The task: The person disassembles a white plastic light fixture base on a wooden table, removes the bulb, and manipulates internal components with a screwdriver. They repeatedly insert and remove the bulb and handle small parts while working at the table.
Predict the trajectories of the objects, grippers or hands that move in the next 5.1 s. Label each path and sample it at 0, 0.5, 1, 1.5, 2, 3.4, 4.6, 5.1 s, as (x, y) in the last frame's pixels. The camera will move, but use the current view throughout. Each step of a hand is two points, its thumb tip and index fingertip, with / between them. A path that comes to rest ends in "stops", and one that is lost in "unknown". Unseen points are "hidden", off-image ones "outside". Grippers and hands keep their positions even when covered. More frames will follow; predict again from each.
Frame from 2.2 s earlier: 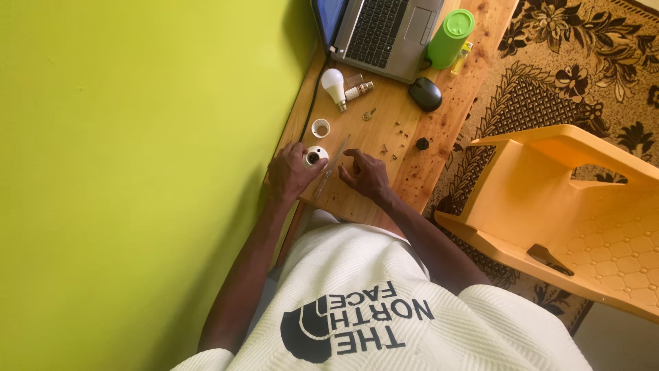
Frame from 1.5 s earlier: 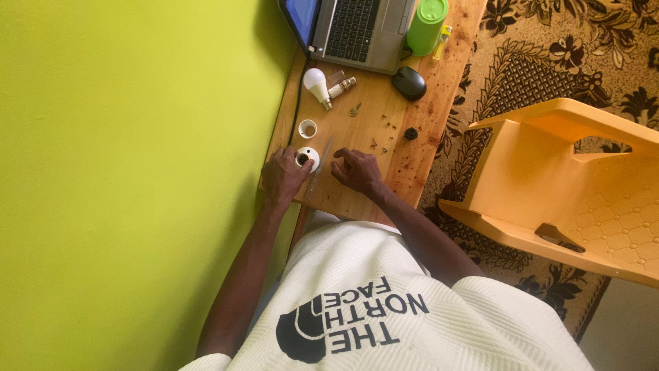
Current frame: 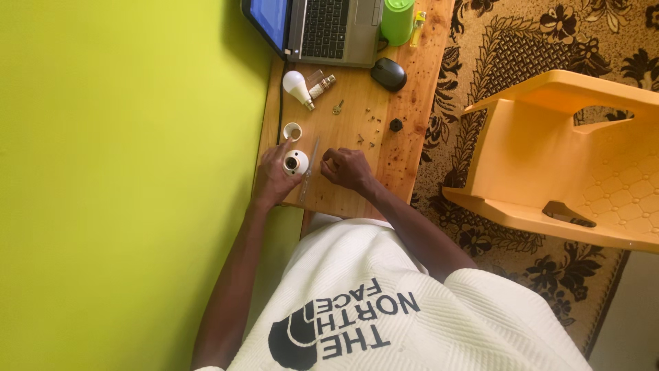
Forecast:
white light bulb: (297, 88) (297, 88) (297, 88) (297, 88) (297, 88) (278, 97) (291, 166) (290, 167)
left hand: (301, 174)/(289, 148) (298, 175)/(285, 161) (298, 169)/(290, 158) (299, 170)/(291, 159) (301, 168)/(293, 160) (293, 100)/(262, 78) (291, 180)/(290, 156) (285, 181)/(301, 153)

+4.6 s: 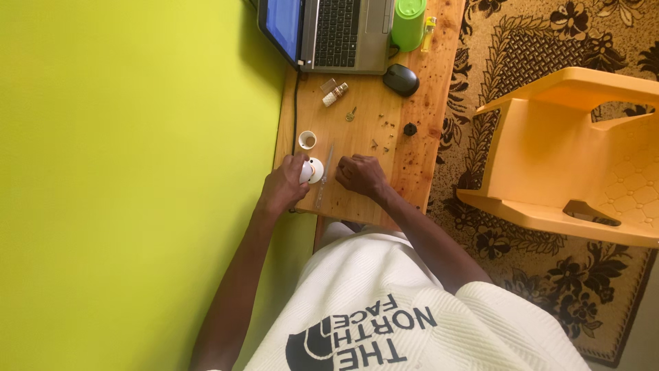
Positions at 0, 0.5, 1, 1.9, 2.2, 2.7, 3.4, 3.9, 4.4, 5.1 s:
white light bulb: (305, 171) (304, 172) (297, 169) (297, 169) (297, 168) (287, 126) (335, 108) stops
thin grey electrical wire: hidden hidden hidden hidden hidden hidden hidden hidden (300, 223) (299, 267)
left hand: (305, 185)/(304, 161) (300, 185)/(315, 157) (292, 200)/(282, 170) (306, 184)/(269, 155) (305, 174)/(290, 155) (294, 139)/(274, 123) (279, 183)/(281, 185) (303, 220)/(298, 212) (303, 216)/(308, 221) (297, 313)/(303, 313)
right hand: (339, 168)/(345, 169) (339, 169)/(345, 169) (338, 163)/(344, 168) (360, 156)/(362, 158) (367, 176)/(368, 170) (369, 188)/(371, 181) (295, 191)/(302, 195) (292, 189)/(297, 195) (307, 231)/(311, 224) (324, 219)/(307, 231)

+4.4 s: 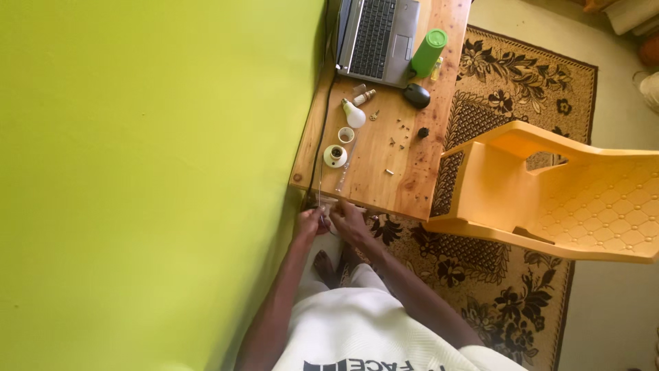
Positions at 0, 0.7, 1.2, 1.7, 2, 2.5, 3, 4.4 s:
thin grey electrical wire: (321, 209) (332, 234) (354, 312) (387, 326) (438, 330) (385, 301) (584, 242) (484, 184)
left hand: (323, 204)/(326, 211) (333, 272)/(338, 274) (351, 303)/(366, 304) (367, 294)/(376, 288) (424, 361)/(432, 355) (329, 253)/(328, 242) (317, 232)/(319, 229) (488, 195)/(484, 194)
right hand: (332, 212)/(332, 210) (353, 195)/(338, 205) (372, 286)/(371, 299) (398, 352)/(388, 361) (470, 281)/(456, 284) (436, 338)/(423, 324) outside (485, 179)/(472, 174)

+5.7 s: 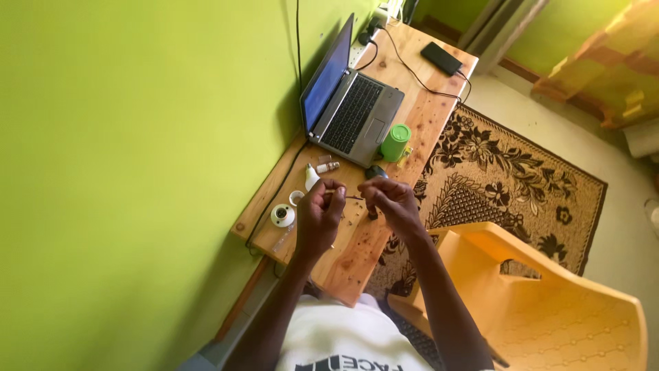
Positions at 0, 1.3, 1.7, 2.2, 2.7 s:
thin grey electrical wire: (350, 197) (370, 187) (369, 187) stops
left hand: (343, 191)/(344, 191) (367, 181)/(366, 185) (365, 179)/(364, 182) (358, 178)/(358, 184) (358, 182)/(359, 187)
right hand: (369, 191)/(362, 191) (379, 179)/(373, 172) (372, 170)/(380, 176) (387, 163)/(384, 172) (371, 180)/(370, 175)

